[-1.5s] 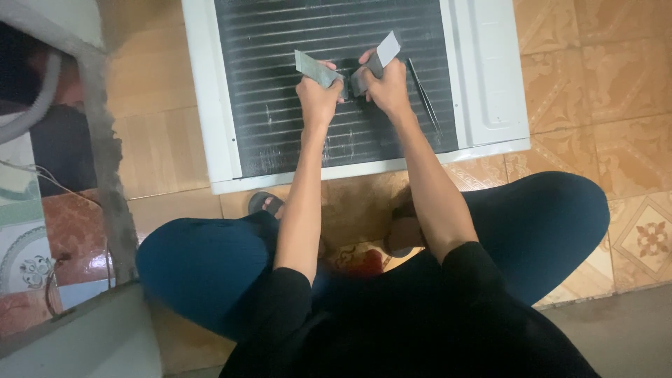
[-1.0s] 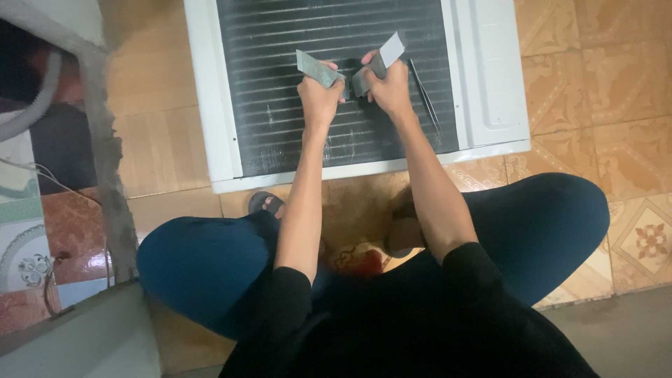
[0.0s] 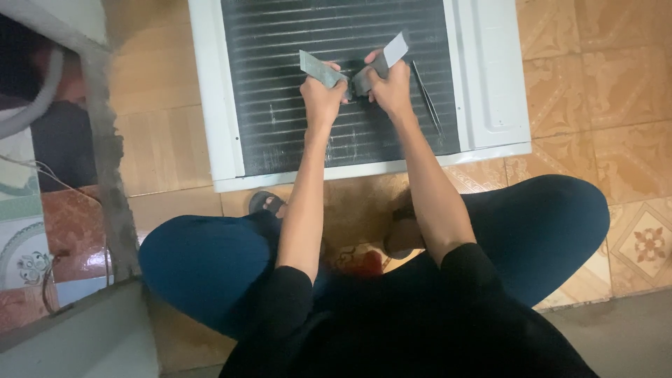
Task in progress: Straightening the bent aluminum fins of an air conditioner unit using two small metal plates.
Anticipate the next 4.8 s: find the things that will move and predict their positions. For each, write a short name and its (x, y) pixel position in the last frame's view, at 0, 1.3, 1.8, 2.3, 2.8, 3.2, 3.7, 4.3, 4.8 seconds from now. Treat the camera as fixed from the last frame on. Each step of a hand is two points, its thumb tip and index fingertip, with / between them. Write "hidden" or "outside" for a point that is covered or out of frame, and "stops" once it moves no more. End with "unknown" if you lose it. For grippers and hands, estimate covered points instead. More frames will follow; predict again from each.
bent greenish-gray metal plate: (322, 72) (320, 68) (320, 68) (319, 66) (316, 64) (322, 69) (320, 69) (323, 63) (300, 58)
bent gray metal plate with white end: (382, 63) (381, 63) (380, 63) (366, 47) (354, 43) (386, 62) (381, 61) (372, 50) (394, 57)
left hand: (342, 84)/(337, 70) (339, 79)/(337, 65) (341, 80)/(336, 67) (340, 79)/(336, 67) (338, 79)/(335, 66) (342, 79)/(339, 67) (342, 81)/(337, 68) (340, 79)/(339, 67) (325, 61)/(316, 43)
right hand: (371, 72)/(369, 61) (371, 72)/(369, 61) (369, 72)/(368, 60) (361, 68)/(355, 60) (356, 64)/(347, 58) (372, 71)/(371, 59) (370, 72)/(367, 61) (361, 68)/(356, 60) (375, 58)/(386, 46)

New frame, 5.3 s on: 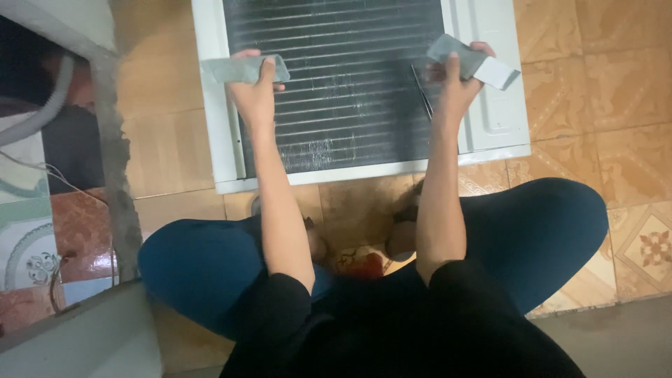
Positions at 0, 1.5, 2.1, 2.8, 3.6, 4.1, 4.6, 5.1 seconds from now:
bent greenish-gray metal plate: (245, 69) (228, 84) (237, 103) (236, 96) (228, 86) (230, 31) stops
bent gray metal plate with white end: (472, 62) (297, 98) (300, 100) (291, 93) (287, 89) (294, 22) (292, 23) (288, 25)
left hand: (270, 63)/(257, 53) (249, 100)/(248, 84) (258, 111)/(258, 99) (258, 110)/(257, 99) (252, 101)/(246, 84) (252, 43)/(249, 28) (255, 44)/(252, 29) (256, 47)/(252, 33)
right hand: (448, 58)/(475, 41) (286, 105)/(287, 91) (289, 109)/(291, 94) (282, 108)/(279, 90) (275, 97)/(274, 79) (286, 37)/(282, 16) (282, 35)/(281, 16) (277, 38)/(276, 20)

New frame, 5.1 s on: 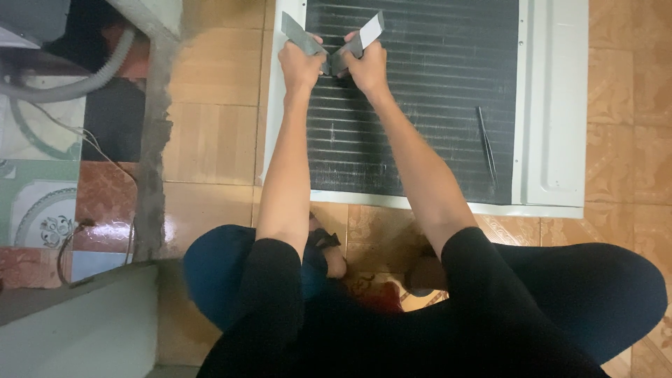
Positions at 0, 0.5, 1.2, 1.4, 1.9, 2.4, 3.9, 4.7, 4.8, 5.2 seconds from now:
bent greenish-gray metal plate: (304, 41) (305, 38) (303, 53) (327, 68) (376, 112) (398, 122) (374, 154) stops
bent gray metal plate with white end: (358, 43) (356, 35) (440, 70) (482, 94) (471, 115) (467, 128) (435, 160) (428, 155) (428, 155) (423, 148)
left hand: (322, 58)/(322, 44) (322, 57)/(323, 46) (323, 67)/(324, 52) (345, 85)/(348, 70) (392, 125)/(394, 111) (413, 136)/(413, 125) (391, 157)/(389, 148) stops
right hand: (345, 53)/(348, 37) (344, 53)/(344, 37) (422, 74)/(435, 56) (462, 97)/(473, 82) (453, 121)/(458, 106) (455, 129)/(457, 121) (419, 159)/(422, 150) (413, 155)/(415, 156) (413, 156)/(416, 158) (413, 150)/(411, 149)

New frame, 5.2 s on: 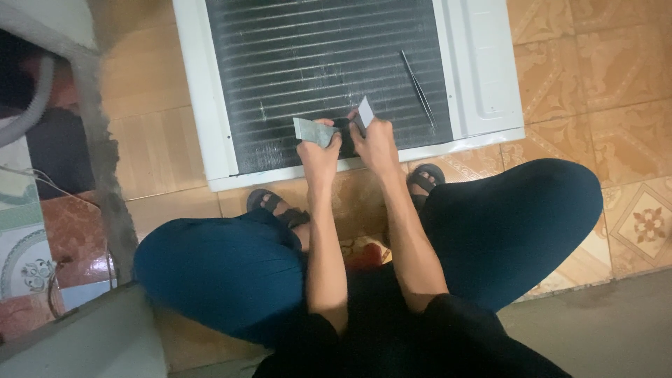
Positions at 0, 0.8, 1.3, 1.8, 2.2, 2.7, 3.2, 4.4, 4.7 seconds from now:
bent gray metal plate with white end: (362, 117) (378, 122) (369, 116) (377, 79) (381, 119) (368, 120) (371, 123) (377, 120) (372, 122)
left hand: (338, 135)/(330, 126) (334, 131)/(328, 122) (334, 132)/(328, 123) (333, 133)/(329, 121) (336, 133)/(332, 124) (325, 134)/(318, 124) (335, 132)/(330, 122) (323, 131)/(321, 119) (328, 134)/(325, 122)
right hand: (353, 121)/(351, 120) (365, 124)/(362, 117) (358, 125)/(355, 120) (363, 84)/(360, 72) (368, 119)/(369, 112) (354, 130)/(353, 123) (357, 129)/(356, 121) (362, 125)/(361, 117) (357, 124)/(358, 116)

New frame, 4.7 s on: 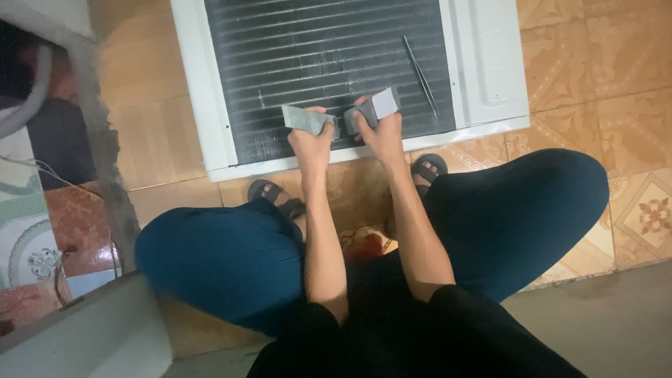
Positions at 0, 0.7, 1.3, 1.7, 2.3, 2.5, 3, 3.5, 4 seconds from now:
bent greenish-gray metal plate: (309, 121) (211, 121) (214, 97) (219, 99) (221, 95) (220, 95) (221, 95) (241, 97) (244, 102)
bent gray metal plate with white end: (372, 110) (333, 110) (312, 103) (284, 94) (283, 90) (281, 91) (303, 80) (325, 98) (310, 99)
left hand: (326, 123)/(323, 111) (242, 115)/(230, 100) (235, 94)/(228, 87) (239, 97)/(235, 91) (243, 98)/(239, 90) (245, 98)/(239, 90) (244, 97)/(238, 88) (265, 104)/(260, 95) (266, 104)/(262, 99)
right hand: (356, 113)/(357, 104) (320, 115)/(322, 102) (301, 106)/(296, 93) (274, 102)/(266, 90) (277, 98)/(272, 82) (273, 97)/(271, 82) (294, 89)/(294, 68) (317, 106)/(315, 88) (298, 105)/(296, 92)

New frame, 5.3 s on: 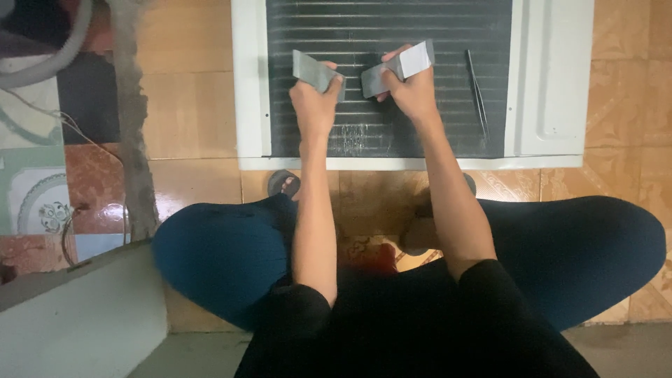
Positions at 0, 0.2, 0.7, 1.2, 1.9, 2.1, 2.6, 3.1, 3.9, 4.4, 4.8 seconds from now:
bent greenish-gray metal plate: (317, 73) (306, 69) (325, 50) (318, 50) (316, 41) (308, 46) (320, 57) (341, 72) (336, 86) stops
bent gray metal plate with white end: (398, 68) (399, 61) (389, 52) (384, 49) (369, 38) (366, 29) (434, 62) (415, 79) (412, 88) stops
left hand: (338, 81)/(336, 69) (330, 73)/(325, 61) (343, 61)/(343, 49) (340, 56)/(339, 45) (337, 52)/(336, 41) (333, 50)/(329, 39) (341, 66)/(340, 53) (358, 83)/(361, 71) (357, 93)/(357, 80) stops
right hand: (385, 74)/(387, 58) (385, 65)/(390, 48) (376, 55)/(380, 41) (375, 53)/(378, 36) (359, 46)/(357, 31) (357, 31)/(361, 15) (421, 66)/(431, 49) (400, 87)/(404, 69) (398, 93)/(404, 77) stops

